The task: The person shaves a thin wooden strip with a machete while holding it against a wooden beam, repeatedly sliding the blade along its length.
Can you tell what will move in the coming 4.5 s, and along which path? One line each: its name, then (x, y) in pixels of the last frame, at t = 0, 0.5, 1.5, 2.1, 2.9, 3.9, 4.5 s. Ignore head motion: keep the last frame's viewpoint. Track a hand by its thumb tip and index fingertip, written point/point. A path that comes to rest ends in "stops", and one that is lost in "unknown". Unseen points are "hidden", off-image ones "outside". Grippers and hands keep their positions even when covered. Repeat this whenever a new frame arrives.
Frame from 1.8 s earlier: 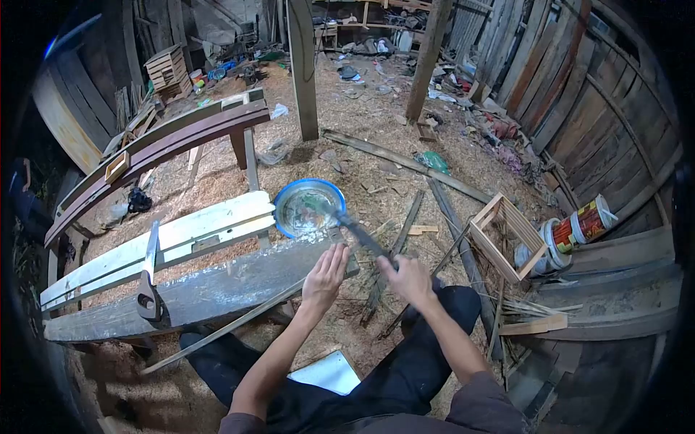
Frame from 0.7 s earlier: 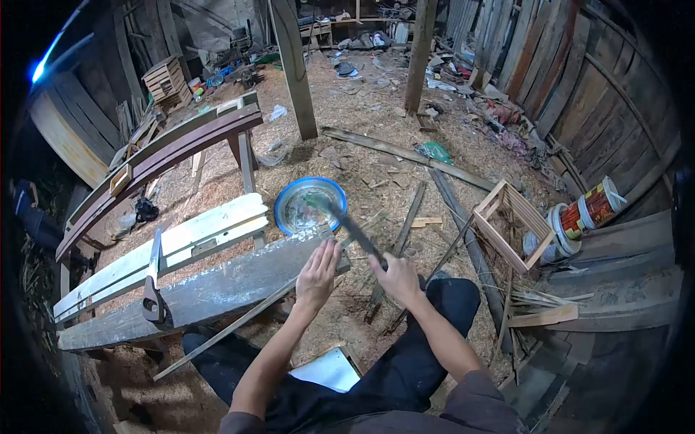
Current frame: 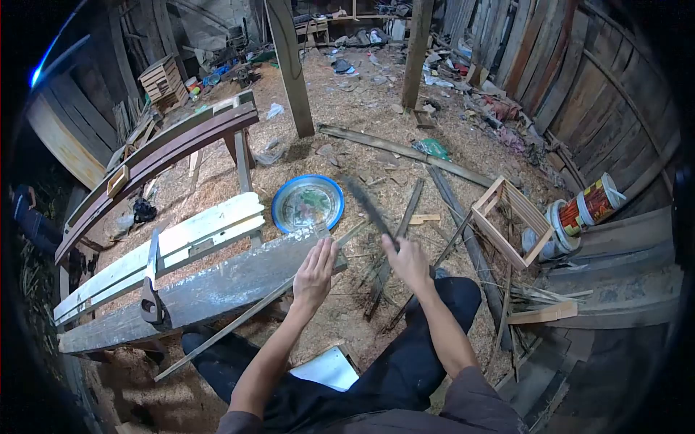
dark-bladed machete: (379, 221) (364, 229) (358, 233) (366, 219) (356, 231) (359, 220) (352, 235)
long thin wooden strip: (273, 297) (270, 301) (278, 296) (267, 305) (263, 308) (270, 302) (274, 298)
right hand: (384, 237)/(395, 248) (372, 241)/(391, 252) (369, 249)/(389, 259) (370, 240)/(383, 252) (366, 247)/(378, 260) (364, 237)/(378, 250) (363, 255)/(382, 263)

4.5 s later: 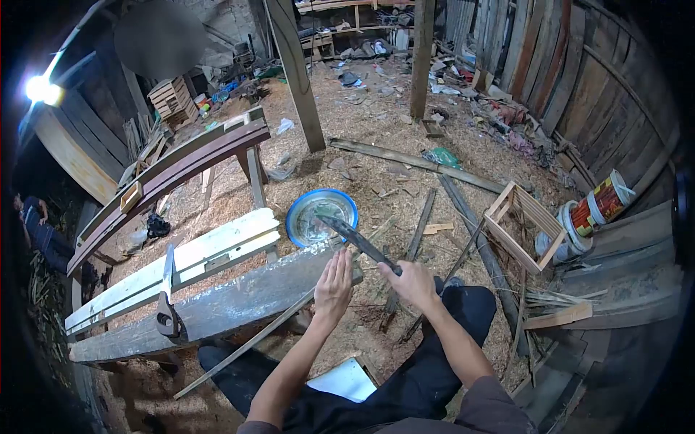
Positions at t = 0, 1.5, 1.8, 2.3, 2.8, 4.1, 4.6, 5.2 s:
dark-bladed machete: (367, 247) (384, 222) (380, 233) (379, 254) (360, 261) (359, 257) (365, 244) (374, 242)
long thin wooden strip: (291, 311) (291, 315) (286, 317) (270, 315) (265, 326) (275, 321) stops
left hand: (347, 279)/(346, 251) (349, 280)/(350, 253) (348, 280)/(349, 253) (359, 293)/(352, 251) (342, 297)/(336, 263) (341, 280)/(346, 255) stops
right hand: (379, 267)/(397, 274) (387, 239)/(403, 255) (386, 256)/(402, 271) (383, 285)/(403, 285) (372, 292)/(394, 288) (369, 276)/(390, 282) (372, 261)/(390, 270) (380, 261)/(399, 267)

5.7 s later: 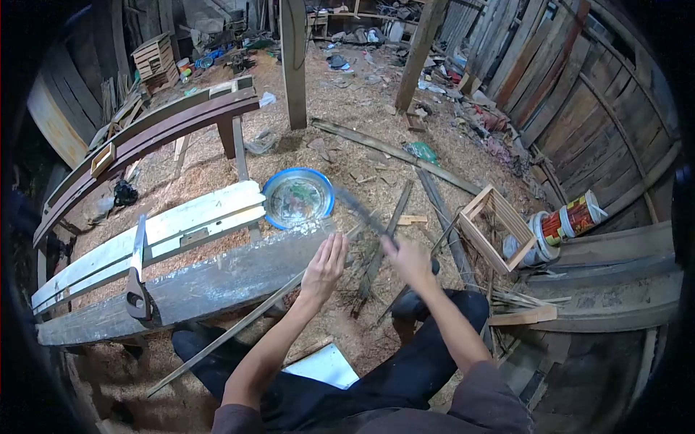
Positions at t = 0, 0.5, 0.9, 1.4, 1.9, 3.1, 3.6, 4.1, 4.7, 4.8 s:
dark-bladed machete: (375, 225) (382, 220) (375, 223) (349, 232) (369, 229) (332, 239) (325, 239) (338, 230) (346, 233) (339, 231)
long thin wooden strip: (267, 304) (269, 302) (273, 299) (274, 297) (266, 300) (229, 290) (230, 289) (232, 287) stops
left hand: (337, 263)/(342, 238) (337, 261)/(344, 237) (338, 262)/(344, 237) (345, 263)/(346, 239) (320, 258)/(326, 240) (310, 255)/(317, 241) stops
right hand: (382, 238)/(395, 247) (393, 236)/(405, 244) (383, 237)/(395, 245) (366, 254)/(380, 260) (379, 252)/(389, 264) (351, 267)/(364, 277) (342, 266)/(358, 272) (350, 253)/(364, 265) stops

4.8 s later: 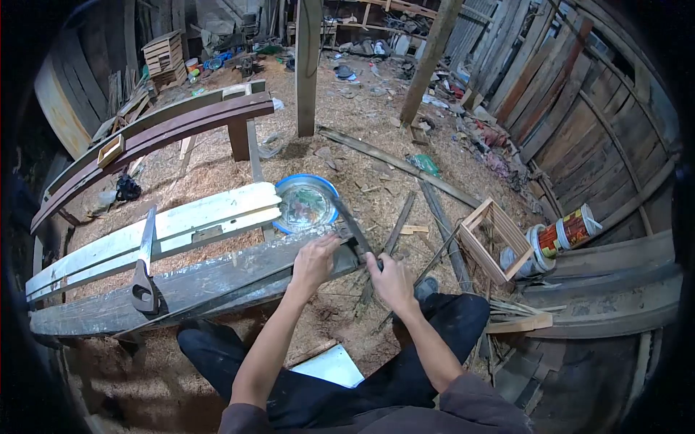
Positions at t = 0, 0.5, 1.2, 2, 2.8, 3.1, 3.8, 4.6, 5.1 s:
dark-bladed machete: (357, 233) (352, 240) (368, 232) (363, 226) (361, 233) (367, 226) (369, 227) (374, 233) (385, 229)
long thin wooden strip: (252, 282) (251, 285) (255, 281) (268, 277) (271, 276) (271, 277) (276, 277) (277, 291) (277, 299)
left hand: (329, 251)/(336, 240) (330, 252)/(340, 241) (332, 251)/(342, 239) (336, 246)/(343, 235) (336, 248)/(346, 236) (338, 247)/(347, 234) (340, 249)/(349, 235) (362, 254)/(361, 235) (347, 273)/(359, 233)
right hand: (369, 253)/(380, 264) (364, 260)/(375, 270) (374, 256)/(383, 264) (377, 251)/(386, 257) (376, 254)/(385, 261) (379, 253)/(386, 260) (383, 251)/(386, 261) (390, 261)/(391, 271) (393, 253)/(397, 261)

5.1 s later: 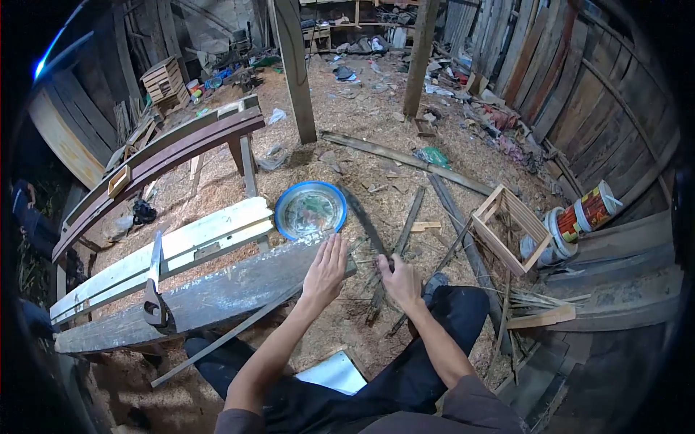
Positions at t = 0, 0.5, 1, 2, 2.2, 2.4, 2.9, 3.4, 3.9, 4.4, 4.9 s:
dark-bladed machete: (372, 233) (389, 229) (352, 242) (342, 250) (359, 233) (356, 243) (357, 241) (372, 232) (357, 249) (392, 225) (370, 238)
long thin wooden strip: (267, 309) (266, 310) (267, 303) (264, 302) (261, 304) (263, 301) (266, 297) (266, 299) (276, 291) stops
left hand: (338, 281)/(343, 240) (343, 274)/(341, 242) (329, 264)/(333, 250) (328, 259)/(331, 248) (330, 257)/(332, 247) (328, 259)/(333, 246) (331, 255)/(335, 242) (329, 255)/(336, 243) (333, 251)/(338, 240) stops
right hand: (380, 257)/(390, 265) (395, 253)/(397, 265) (370, 268)/(381, 276) (361, 268)/(375, 269) (369, 257)/(382, 264) (368, 262)/(381, 269) (369, 261)/(382, 269) (382, 250)/(396, 258) (379, 261)/(392, 268) (398, 242)/(409, 252) (385, 258)/(394, 267)

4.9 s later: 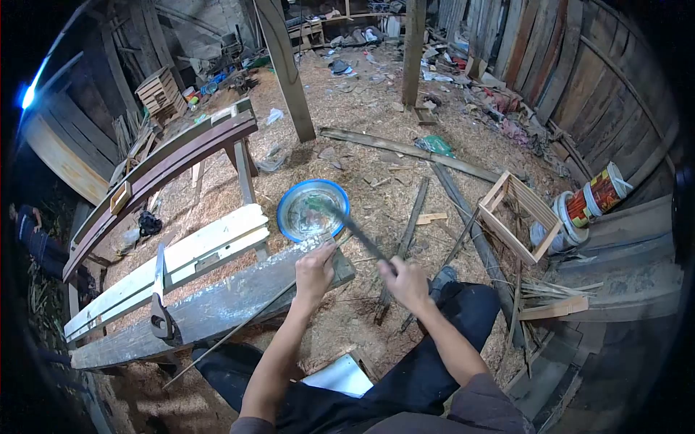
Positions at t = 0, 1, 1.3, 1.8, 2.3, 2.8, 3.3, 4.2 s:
dark-bladed machete: (366, 241) (362, 231) (364, 225) (367, 213) (386, 211) (369, 230) (367, 236) (375, 224)
right hand: (382, 262)/(394, 269) (378, 247)/(390, 260) (373, 242)/(384, 256) (379, 232)/(388, 242) (396, 236)/(402, 250) (382, 256)/(394, 269) (382, 261)/(397, 270) (384, 244)/(399, 251)

